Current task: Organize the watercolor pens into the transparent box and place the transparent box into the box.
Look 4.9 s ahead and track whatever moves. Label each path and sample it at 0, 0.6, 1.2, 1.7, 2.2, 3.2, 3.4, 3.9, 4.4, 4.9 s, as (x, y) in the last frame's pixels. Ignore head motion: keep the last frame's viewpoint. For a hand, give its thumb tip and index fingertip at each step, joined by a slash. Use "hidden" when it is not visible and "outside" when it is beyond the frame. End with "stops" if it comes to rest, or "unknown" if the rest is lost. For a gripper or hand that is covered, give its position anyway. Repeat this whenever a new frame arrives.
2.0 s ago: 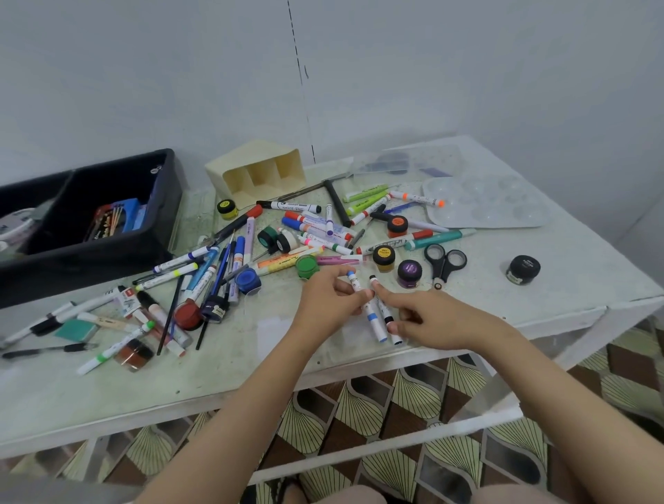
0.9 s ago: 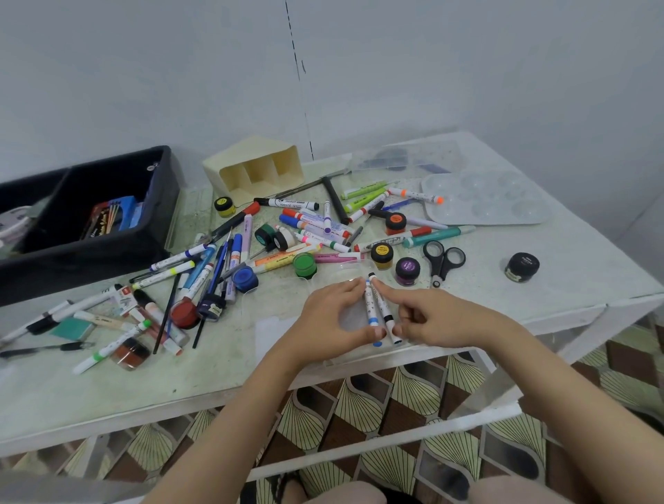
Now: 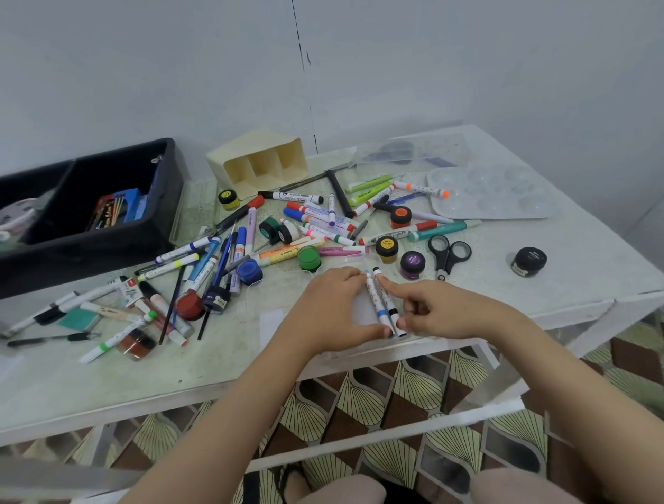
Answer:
white pen with orange band: (420, 188) (420, 188) (420, 188) (423, 178) (404, 216) (371, 308) stops
white pen with purple band: (332, 210) (332, 210) (332, 210) (330, 197) (336, 206) (348, 304) (348, 304) (348, 304) (349, 305) (360, 312)
left hand: (393, 328)/(370, 270) (392, 329)/(370, 265) (350, 250)/(349, 236) (331, 199)/(327, 202) (338, 222)/(330, 175) (360, 310)/(340, 264) (360, 311)/(340, 266) (358, 311)/(339, 266) (359, 313)/(340, 266) (374, 306)/(351, 260)
right hand: (390, 318)/(366, 270) (392, 323)/(367, 268) (403, 210)/(396, 207) (438, 174)/(436, 174) (410, 193)/(414, 178) (361, 310)/(353, 260) (364, 323)/(354, 264) (368, 327)/(349, 270) (369, 330)/(350, 275) (371, 331)/(350, 276)

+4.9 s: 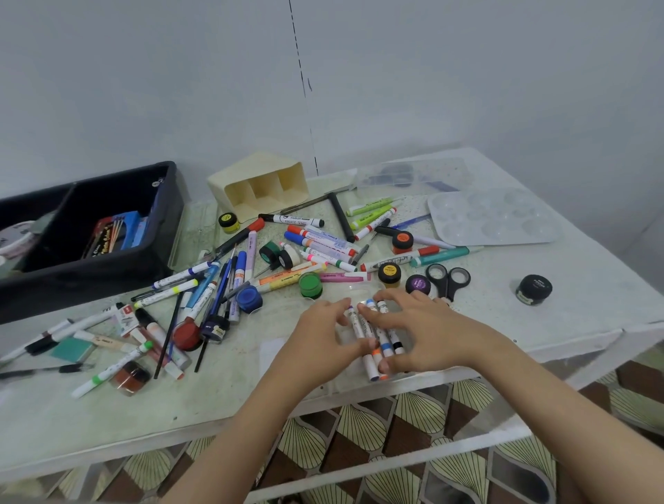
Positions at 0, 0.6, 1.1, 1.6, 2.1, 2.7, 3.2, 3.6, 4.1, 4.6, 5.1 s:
white pen with red band: (375, 223) (375, 223) (375, 223) (375, 223) (371, 227) (384, 222) (375, 233) (358, 340) (353, 344) (351, 351) (352, 352)
white pen with dark green band: (330, 261) (330, 261) (330, 261) (330, 261) (330, 261) (325, 254) (314, 226) (323, 292) (330, 334) (329, 340) (333, 339)
left hand: (378, 337)/(353, 287) (378, 353)/(360, 295) (375, 368)/(358, 296) (366, 331)/(354, 281) (311, 248)/(321, 245) (308, 253)/(317, 249) (312, 230)/(306, 211) (319, 280)/(315, 250) (328, 317)/(323, 287) (331, 320)/(324, 295) (335, 319)/(328, 294)
right hand: (375, 364)/(353, 305) (377, 371)/(352, 303) (378, 370)/(354, 301) (363, 299)/(349, 282) (395, 215)/(376, 215) (399, 209)/(390, 206) (381, 218)/(384, 202) (340, 311)/(342, 295) (336, 341)/(335, 289) (343, 368)/(329, 304) (342, 365)/(329, 306)

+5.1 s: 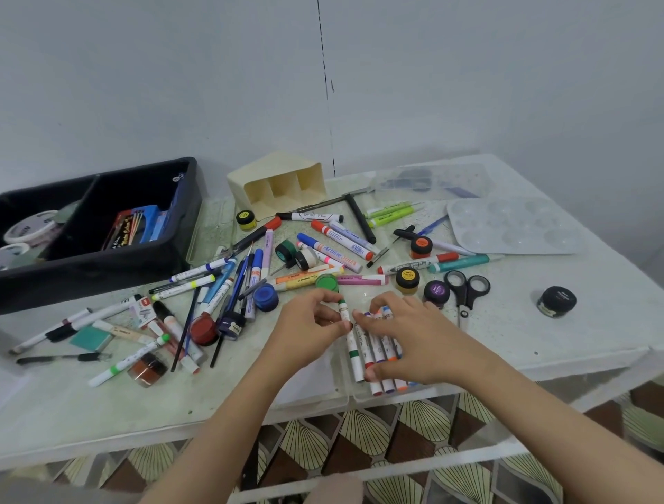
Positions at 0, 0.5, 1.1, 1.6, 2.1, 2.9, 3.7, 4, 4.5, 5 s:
white pen with dark green band: (351, 342) (346, 336) (354, 350) (353, 348) (351, 342) (355, 349) (353, 349) (355, 350) (354, 350) (357, 356)
left hand: (352, 321)/(346, 296) (345, 313)/(339, 290) (358, 326)/(345, 297) (364, 376)/(352, 306) (365, 379)/(341, 275) (369, 359)/(353, 301) (366, 379)/(353, 302) (366, 373)/(354, 302) (361, 378)/(352, 299) (354, 356)/(347, 301)
right hand: (359, 369)/(346, 308) (361, 349)/(345, 306) (361, 349)/(345, 305) (366, 367)/(346, 304) (365, 368)/(346, 306) (365, 367)/(346, 306) (365, 368)/(345, 303) (365, 368)/(347, 303) (372, 366)/(352, 302) (357, 324)/(355, 313)

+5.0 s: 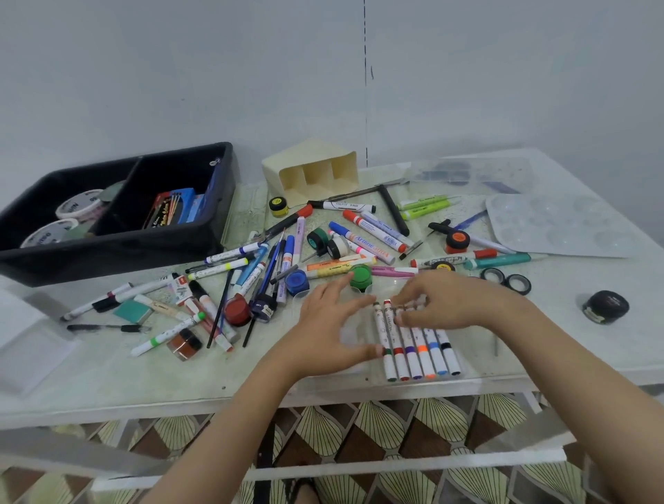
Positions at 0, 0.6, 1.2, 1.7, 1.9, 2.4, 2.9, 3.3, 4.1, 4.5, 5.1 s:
white pen with pink band: (359, 250) (350, 243) (355, 217) (385, 268) (386, 271) (363, 315) (358, 344) (355, 354) stops
white pen with dark blue band: (232, 253) (232, 253) (232, 253) (250, 246) (250, 247) (241, 227) (315, 253) (302, 281) (335, 340) (342, 341) (350, 349)
left hand: (386, 347)/(379, 291) (294, 272)/(299, 263) (255, 275)/(264, 264) (243, 250)/(247, 235) (244, 250)/(243, 239) (242, 226)/(246, 221) (294, 262)/(298, 273) (301, 291)/(325, 292) (341, 346)/(332, 323) (353, 347)/(343, 322) (359, 357)/(354, 301)
right hand: (390, 315)/(387, 304) (353, 234)/(361, 243) (355, 236)/(357, 216) (379, 284)/(389, 216) (380, 290)/(387, 224) (360, 310)/(354, 269) (346, 336)/(349, 284) (346, 338)/(339, 293) (347, 363)/(341, 301) (353, 365)/(341, 304) (355, 367)/(342, 300)

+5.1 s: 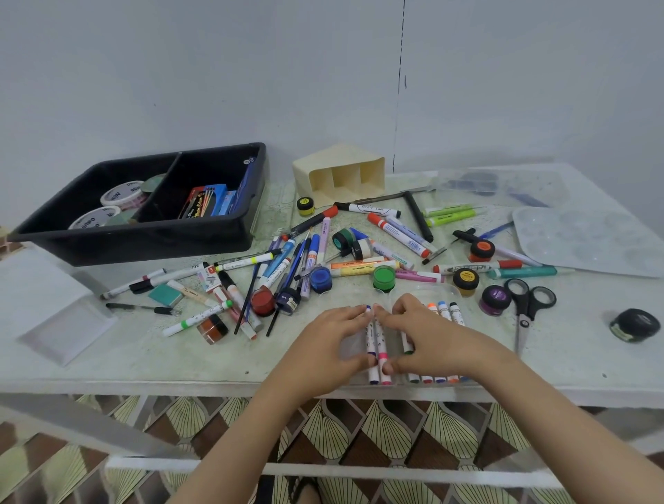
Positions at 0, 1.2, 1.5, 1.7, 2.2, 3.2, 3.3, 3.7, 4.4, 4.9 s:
white pen with yellow band: (246, 262) (246, 262) (246, 262) (246, 262) (241, 258) (343, 297) (355, 309) (358, 343) stops
white pen with light green band: (198, 318) (198, 318) (199, 311) (201, 310) (193, 271) (278, 311) (299, 317) (336, 345) stops
left hand: (379, 354)/(377, 300) (292, 313)/(298, 286) (201, 304)/(215, 292) (195, 315)/(207, 304) (201, 283)/(204, 271) (287, 305)/(281, 267) (309, 311)/(302, 273) (345, 326)/(345, 295) (339, 324)/(340, 295) (352, 362)/(338, 296)
right hand: (374, 364)/(365, 299) (358, 311)/(379, 311) (299, 261)/(295, 253) (276, 253)/(270, 242) (257, 255)/(265, 253) (355, 309)/(349, 289) (365, 321)/(359, 306) (351, 358)/(349, 342) (353, 362)/(343, 311) (352, 362)/(347, 306)

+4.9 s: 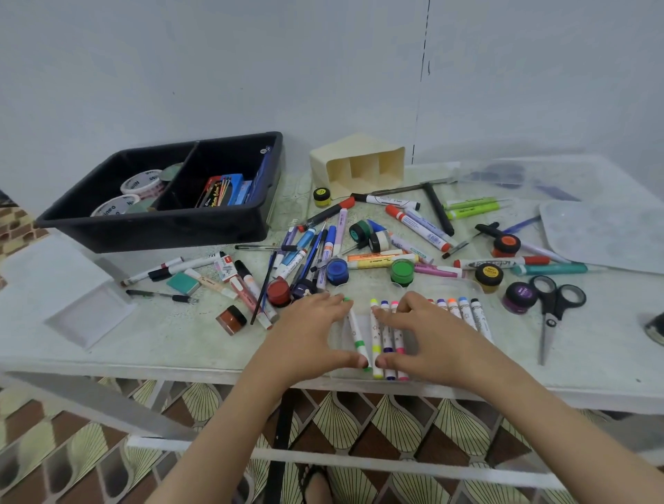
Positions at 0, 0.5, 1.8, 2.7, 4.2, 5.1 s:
white pen with light green band: (357, 336) (359, 338) (365, 339) (365, 340) stops
white pen with brown band: (292, 265) (292, 265) (292, 265) (292, 265) (288, 265) (282, 255)
left hand: (370, 356)/(355, 289) (372, 371)/(357, 290) (378, 377)/(374, 292) (375, 357)/(374, 295) (177, 273)/(187, 258) (161, 271)/(164, 252)
right hand: (369, 356)/(364, 299) (370, 359)/(368, 318) (371, 354)/(365, 310) (370, 354)/(363, 308) (298, 252)/(288, 254) (292, 243)/(289, 242)

